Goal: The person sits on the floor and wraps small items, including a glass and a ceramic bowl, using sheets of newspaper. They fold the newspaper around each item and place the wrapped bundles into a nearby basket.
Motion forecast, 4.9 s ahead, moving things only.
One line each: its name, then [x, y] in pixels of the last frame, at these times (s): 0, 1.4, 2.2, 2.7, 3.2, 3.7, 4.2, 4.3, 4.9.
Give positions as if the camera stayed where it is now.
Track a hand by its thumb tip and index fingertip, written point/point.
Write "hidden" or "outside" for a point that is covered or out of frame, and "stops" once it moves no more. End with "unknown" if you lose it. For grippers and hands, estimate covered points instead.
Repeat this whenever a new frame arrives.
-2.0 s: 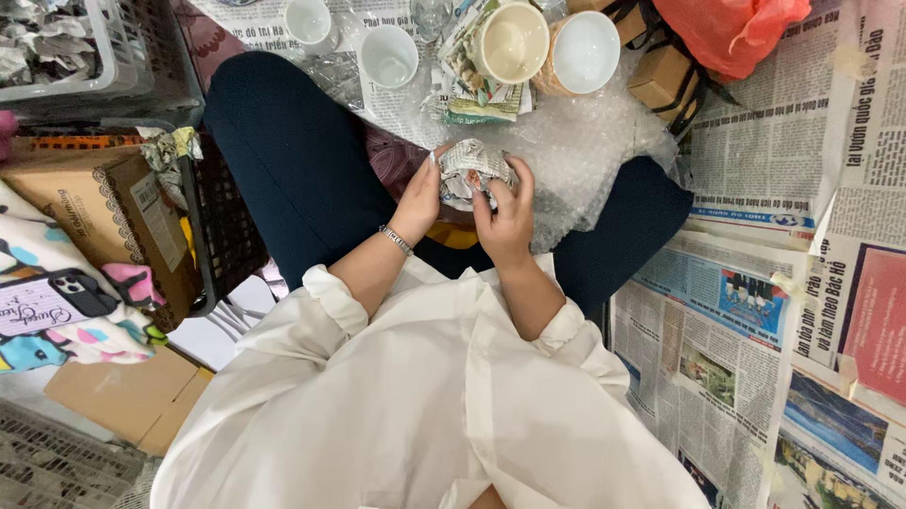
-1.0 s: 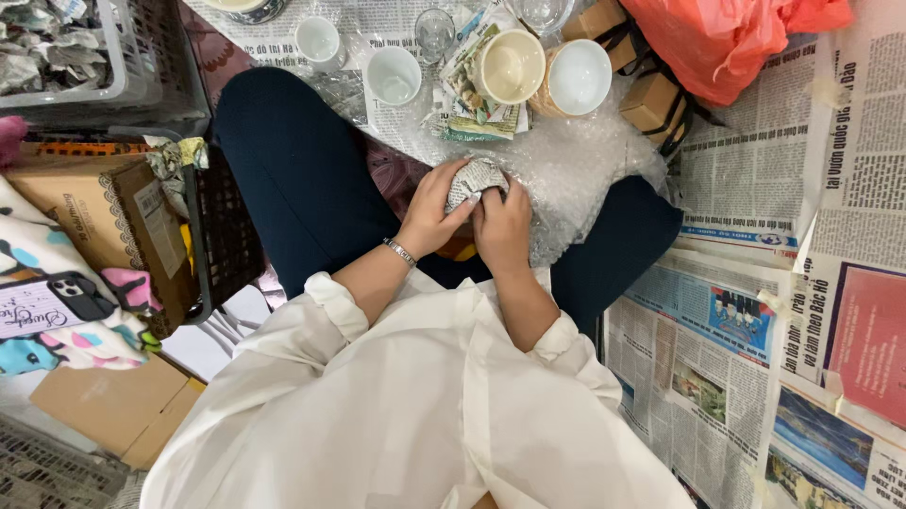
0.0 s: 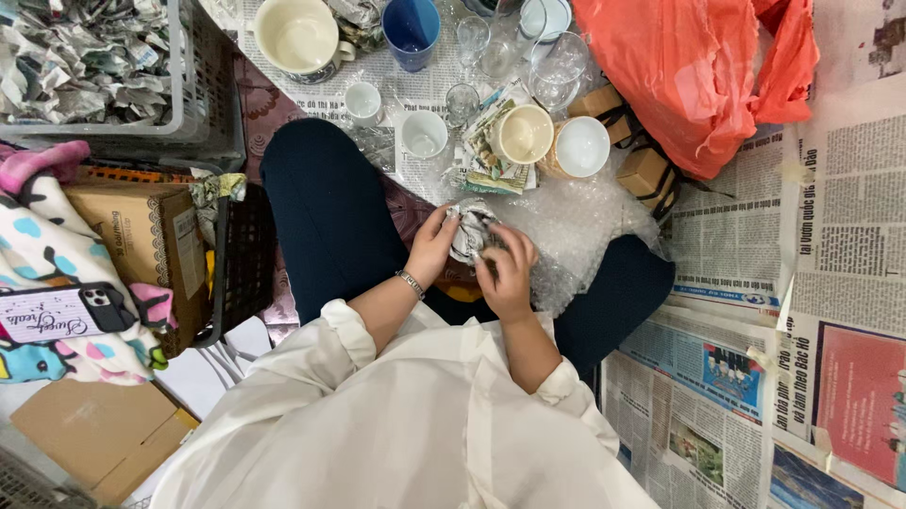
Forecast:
newspaper sheet with blue headline: [471, 230] [479, 229] [483, 130] [541, 100] [511, 139] [491, 180] stops
left hand: [456, 218]/[460, 205] [465, 214]/[467, 204] [486, 131]/[472, 91] [535, 141]/[535, 72] [527, 153]/[504, 95] [496, 185]/[491, 143] [497, 194]/[483, 158] [499, 195]/[485, 155] [488, 183]/[475, 149]
right hand: [475, 256]/[484, 251] [472, 266]/[478, 249] [492, 166]/[511, 126] [544, 112]/[561, 83] [522, 167]/[526, 133] [501, 192]/[514, 167] [497, 206]/[503, 182] [499, 203]/[504, 184] [513, 185]/[526, 169]

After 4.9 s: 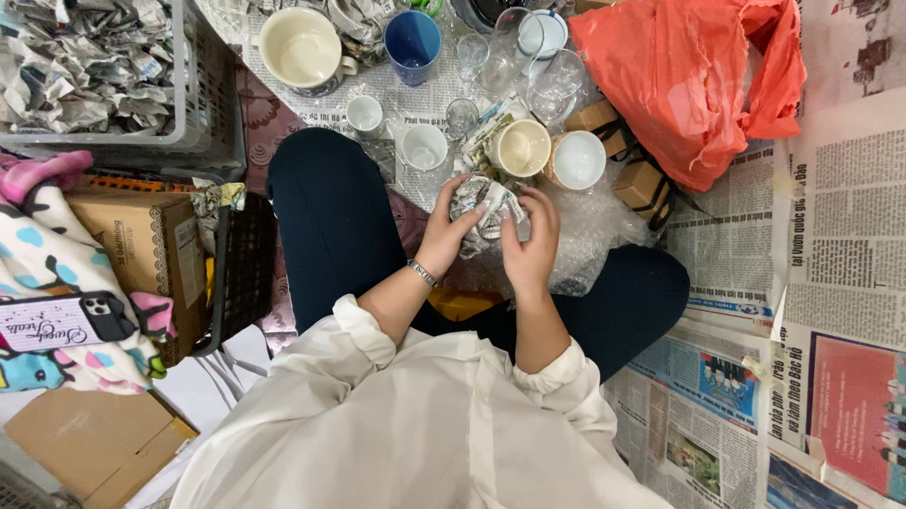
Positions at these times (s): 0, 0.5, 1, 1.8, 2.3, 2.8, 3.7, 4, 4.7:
crumpled newspaper wad: hidden hidden hidden [491, 227] [489, 231] [495, 234] [499, 239] [506, 237] [476, 235]
left hand: [481, 212]/[469, 178] [484, 216]/[478, 181] [487, 228]/[479, 181] [467, 209]/[472, 177] [470, 205]/[480, 185] [475, 210]/[482, 188] [475, 207]/[483, 188] [472, 206]/[479, 186] [456, 205]/[474, 187]
right hand: [506, 214]/[519, 199] [483, 229]/[502, 199] [485, 230]/[494, 201] [497, 231]/[504, 215] [511, 239]/[521, 217] [491, 236]/[522, 200] [530, 229]/[552, 194] [552, 234]/[564, 202] [480, 235]/[485, 198]

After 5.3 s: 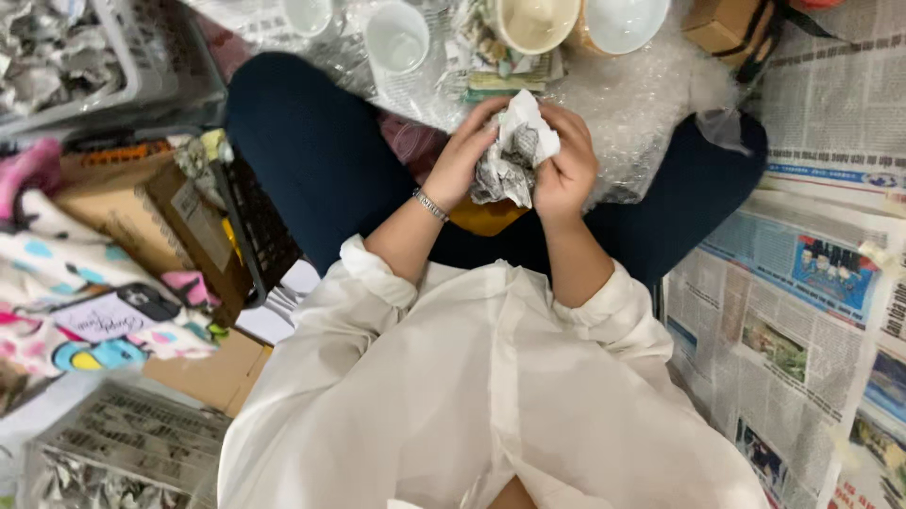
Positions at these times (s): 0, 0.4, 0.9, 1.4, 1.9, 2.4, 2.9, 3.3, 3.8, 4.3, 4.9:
newspaper sheet with blue headline: [495, 141] [515, 116] [505, 140] [495, 135] [502, 142] [509, 144] [505, 143] [509, 149] [504, 132] [502, 148] [509, 149]
crumpled newspaper wad: [515, 150] [498, 173] [671, 151] outside hidden hidden hidden hidden hidden hidden hidden
crumpled newspaper wad: hidden hidden [514, 137] [503, 132] [511, 138] [521, 135] [554, 150] [638, 155] hidden hidden hidden
crumpled newspaper wad with blue print: hidden hidden hidden hidden hidden hidden [508, 136] [514, 136] [508, 134] [576, 143] hidden
left hand: [494, 128]/[510, 101] [497, 118]/[505, 102] [479, 101]/[505, 85] [471, 96]/[494, 82] [479, 104]/[507, 91] [498, 116]/[520, 95] [484, 101]/[514, 89] stops
right hand: [531, 141]/[532, 119] [532, 164]/[535, 153] [695, 149]/[715, 129] [537, 136]/[555, 89] [503, 166]/[518, 129] [521, 154]/[534, 140] [589, 134]/[582, 139] [701, 139]/[696, 131] [496, 170]/[516, 150] [640, 143]/[631, 136] [538, 116]/[603, 38]

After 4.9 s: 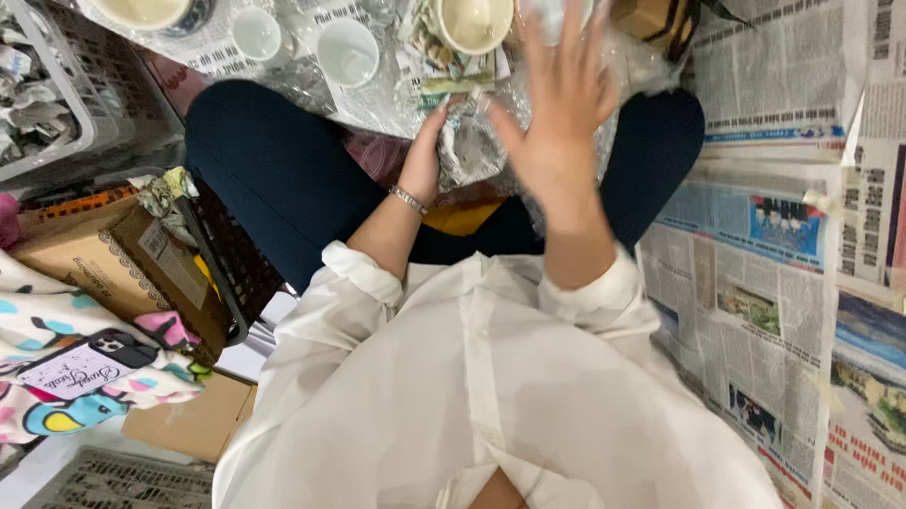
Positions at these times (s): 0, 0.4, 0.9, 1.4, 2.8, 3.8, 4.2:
newspaper sheet with blue headline: [470, 144] [470, 131] [475, 136] [473, 144] [471, 132] [519, 117] [510, 110]
left hand: [440, 102]/[468, 89] [439, 97]/[470, 87] [460, 121]/[479, 96] [449, 111]/[471, 92] [438, 105]/[456, 97] [502, 166]/[491, 103] [457, 174]/[463, 163]
right hand: [490, 107]/[538, 24] [487, 153]/[503, 115] [474, 155]/[481, 138] [491, 144]/[499, 141] [476, 157]/[506, 107] [537, 142]/[538, 121] [554, 133]/[539, 119]

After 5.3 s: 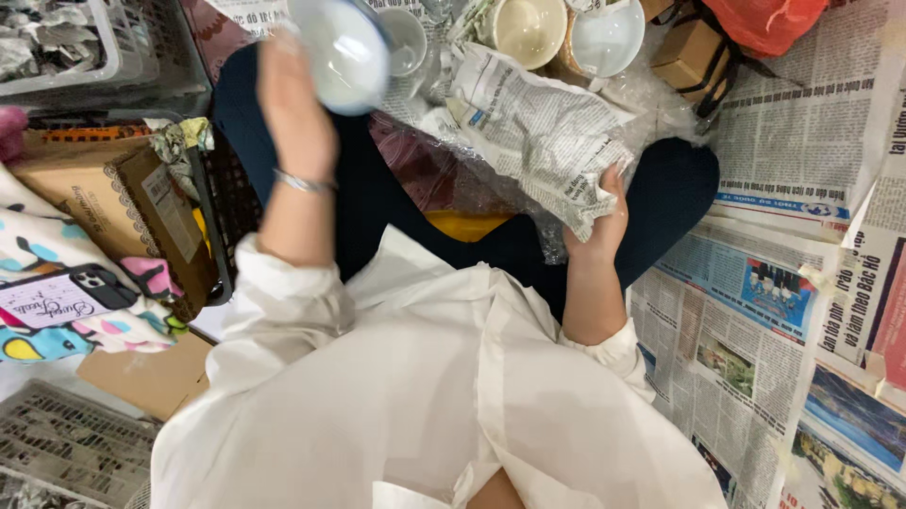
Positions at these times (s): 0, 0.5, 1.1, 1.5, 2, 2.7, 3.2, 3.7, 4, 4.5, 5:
blue and white ceramic bowl: [340, 54] [318, 2] outside stops
newspaper sheet with blue headline: [538, 134] [516, 144] [502, 153] [539, 165] [628, 225] [628, 222] [623, 231] [634, 230] [672, 242] [686, 246] [647, 239]
right hand: [616, 171]/[602, 149] [602, 173]/[585, 153] [584, 169]/[571, 152] [604, 179]/[602, 159] [673, 227]/[706, 184] [636, 235]/[645, 205] [677, 204]/[694, 179] [712, 186]/[731, 172] [610, 174]/[652, 149] [680, 158]/[724, 148] [694, 194]/[673, 182]

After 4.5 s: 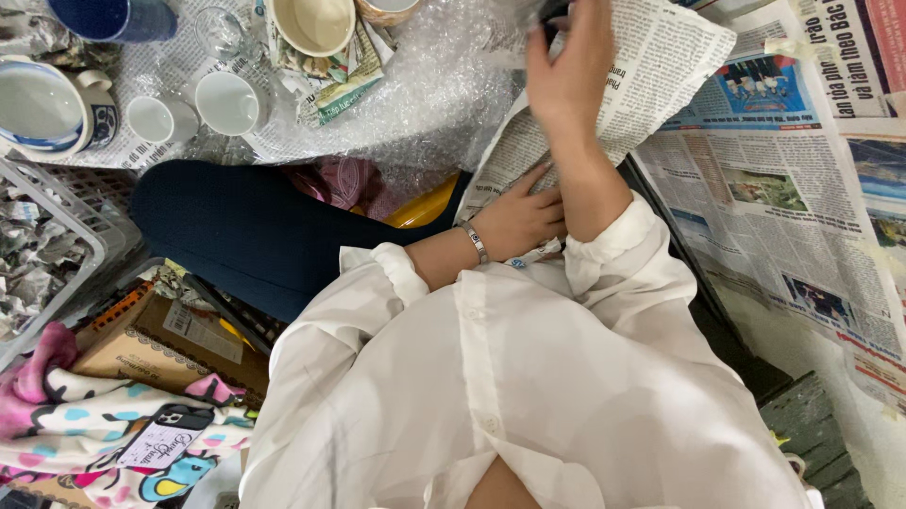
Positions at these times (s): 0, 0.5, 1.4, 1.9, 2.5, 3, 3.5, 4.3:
newspaper sheet with blue headline: [609, 102] [568, 122] [584, 127] [579, 131] [575, 114] [577, 128] [563, 135] [553, 138]
torn newspaper scrap: hidden hidden [553, 223] [551, 224] [540, 219] [526, 210] [476, 184] [376, 133]
left hand: [553, 233]/[576, 226] [555, 234]/[586, 219] [541, 228]/[582, 189] [549, 224]/[581, 187] [561, 241]/[570, 169] [477, 170]/[520, 163] [509, 236]/[554, 235] [397, 193]/[382, 133]
right hand: [534, 23]/outside [579, 46]/[548, 51] [595, 54]/[599, 12] [551, 83]/[547, 50] [630, 104]/[619, 69] [618, 188]/[588, 172] [603, 186]/[582, 168] [599, 181]/[590, 160]

